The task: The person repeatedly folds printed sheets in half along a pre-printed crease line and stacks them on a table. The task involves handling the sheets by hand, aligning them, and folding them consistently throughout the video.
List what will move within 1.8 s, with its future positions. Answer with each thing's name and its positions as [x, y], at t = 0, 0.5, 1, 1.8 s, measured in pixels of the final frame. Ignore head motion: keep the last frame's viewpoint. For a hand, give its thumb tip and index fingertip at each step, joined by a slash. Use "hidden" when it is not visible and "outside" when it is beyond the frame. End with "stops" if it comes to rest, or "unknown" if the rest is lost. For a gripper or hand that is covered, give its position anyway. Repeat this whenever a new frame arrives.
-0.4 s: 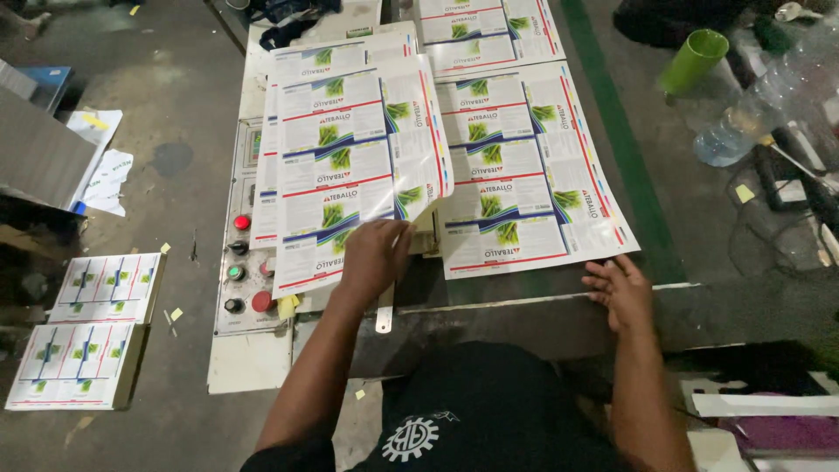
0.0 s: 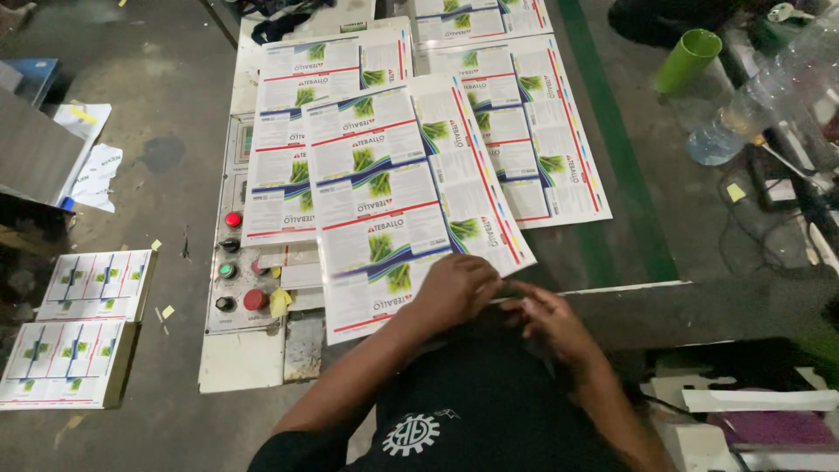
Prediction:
printed label sheet: [409, 203] [475, 207] [548, 219] [535, 207]
printed label sheet: [328, 134] [328, 134] [344, 140] [378, 158]
left hand: [498, 288]/[492, 282] [445, 253]/[445, 241] [394, 238]/[375, 207] [395, 220]/[393, 217]
right hand: [525, 303]/[513, 286] [581, 284]/[575, 277] [640, 304]/[637, 296] [615, 294]/[609, 288]

